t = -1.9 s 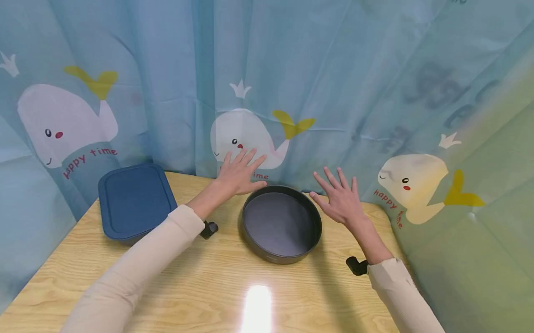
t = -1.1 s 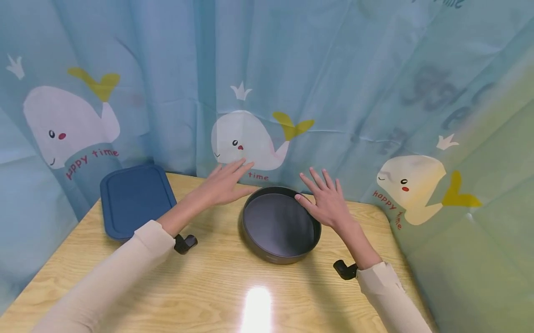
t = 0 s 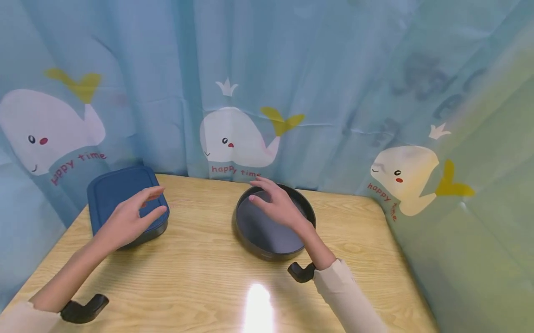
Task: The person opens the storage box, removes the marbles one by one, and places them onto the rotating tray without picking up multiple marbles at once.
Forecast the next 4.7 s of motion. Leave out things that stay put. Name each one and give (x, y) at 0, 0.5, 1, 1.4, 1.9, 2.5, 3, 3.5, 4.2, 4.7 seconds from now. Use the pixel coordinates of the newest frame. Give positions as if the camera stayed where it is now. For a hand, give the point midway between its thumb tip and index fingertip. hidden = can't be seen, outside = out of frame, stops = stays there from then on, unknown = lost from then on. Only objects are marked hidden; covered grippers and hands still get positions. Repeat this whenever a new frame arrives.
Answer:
left hand: (164, 199) (118, 209) (90, 213) (82, 217) (89, 215) (95, 217) (98, 217) (97, 217) (98, 219) (101, 220)
right hand: (249, 190) (222, 190) (198, 194) (183, 193) (171, 196) (160, 200) (158, 201) (156, 205) (157, 206) (162, 207)

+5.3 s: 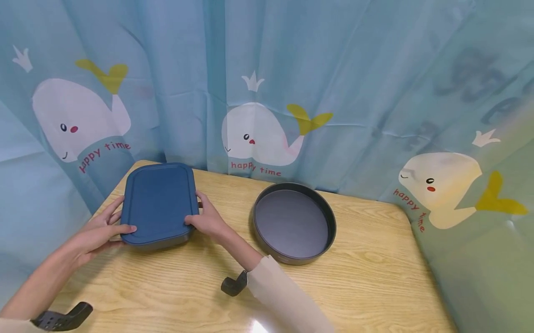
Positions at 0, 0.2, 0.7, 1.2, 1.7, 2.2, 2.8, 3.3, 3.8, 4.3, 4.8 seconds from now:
blue storage box: (161, 216) (163, 217) (170, 221) (180, 223) (190, 226) (201, 231) (210, 233) stops
blue box lid: (159, 203) (162, 205) (169, 209) (178, 210) (189, 214) (200, 220) (209, 224) (214, 227) stops
left hand: (127, 212) (130, 213) (137, 215) (148, 216) (159, 217) (171, 220) (182, 225) (185, 229) stops
right hand: (189, 205) (192, 208) (199, 214) (209, 220) (219, 226) (228, 234) (238, 241) stops

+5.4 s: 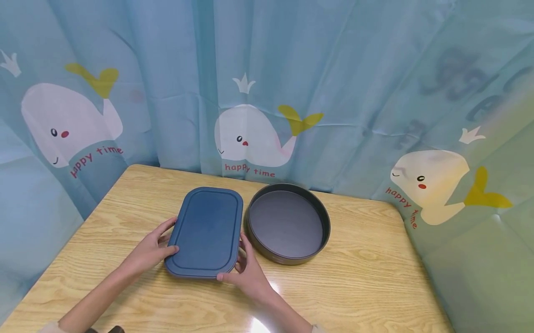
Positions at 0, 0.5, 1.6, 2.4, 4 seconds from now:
blue box lid: (206, 231) (206, 231) (206, 231) (205, 226) (177, 198)
left hand: (177, 233) (200, 252) (210, 275) (207, 265) (157, 210)

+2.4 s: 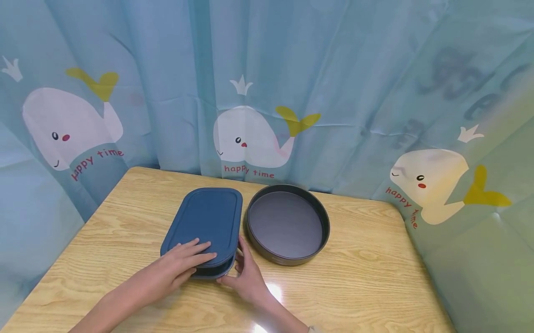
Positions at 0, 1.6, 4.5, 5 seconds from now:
blue box lid: (204, 227) (176, 199) (109, 228) (115, 233)
left hand: (206, 265) (155, 211) (55, 250) (61, 267)

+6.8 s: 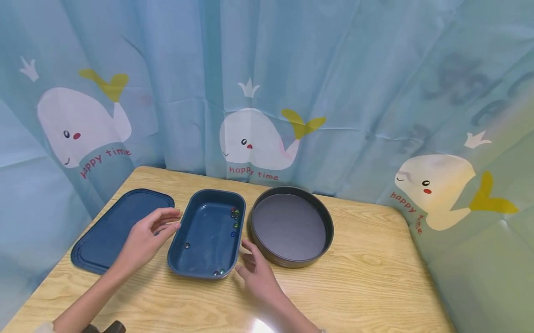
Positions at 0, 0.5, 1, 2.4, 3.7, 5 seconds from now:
left hand: (179, 219) (199, 212) (212, 209) (231, 199) (233, 207) (234, 207)
right hand: (237, 253) (251, 257) (281, 254) (309, 256) unknown

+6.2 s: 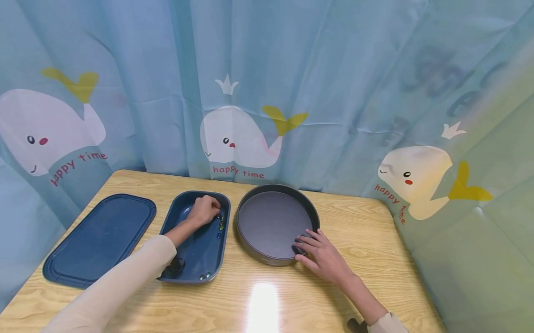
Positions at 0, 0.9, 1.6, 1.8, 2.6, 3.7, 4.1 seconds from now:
reddish glass marble: hidden (222, 206) (229, 194) (239, 189) (269, 195) (283, 214) (282, 219)
left hand: (219, 209) (221, 206) (229, 194) (239, 190) (270, 195) (284, 213) (282, 219)

